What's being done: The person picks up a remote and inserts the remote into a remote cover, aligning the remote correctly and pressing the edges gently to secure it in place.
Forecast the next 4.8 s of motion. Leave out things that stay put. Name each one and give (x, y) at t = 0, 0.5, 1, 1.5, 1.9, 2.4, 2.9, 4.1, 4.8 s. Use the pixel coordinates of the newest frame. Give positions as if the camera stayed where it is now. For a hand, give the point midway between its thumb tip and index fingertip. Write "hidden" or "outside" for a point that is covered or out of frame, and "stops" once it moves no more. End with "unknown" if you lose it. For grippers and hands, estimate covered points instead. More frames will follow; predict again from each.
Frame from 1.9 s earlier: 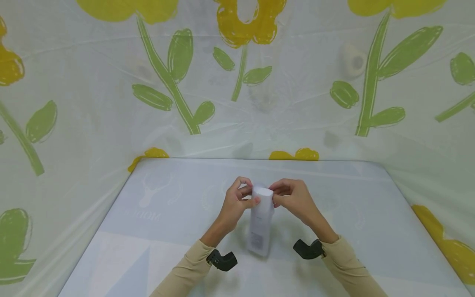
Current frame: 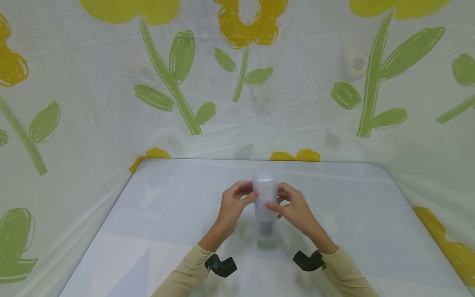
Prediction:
white remote in a clear cover: (266, 208) (268, 204) (264, 200) (263, 199) (263, 212) (261, 218) (262, 218) (266, 203) (268, 192)
left hand: (256, 189) (257, 207) (254, 219) (251, 205) (244, 199) (240, 190) (243, 181) (252, 165) (257, 168)
right hand: (266, 199) (269, 194) (267, 196) (265, 203) (268, 211) (265, 222) (272, 219) (273, 199) (275, 189)

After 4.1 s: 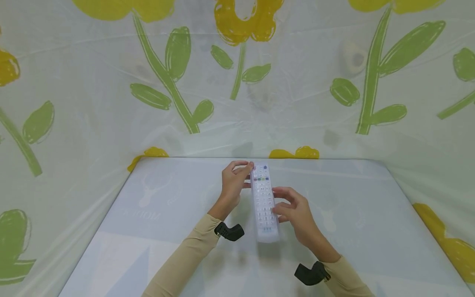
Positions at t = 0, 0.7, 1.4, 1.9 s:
white remote in a clear cover: (264, 202) (267, 191) (265, 194) (265, 199)
left hand: (250, 164) (255, 167) (255, 177) (257, 184)
right hand: (271, 198) (274, 188) (271, 190) (271, 195)

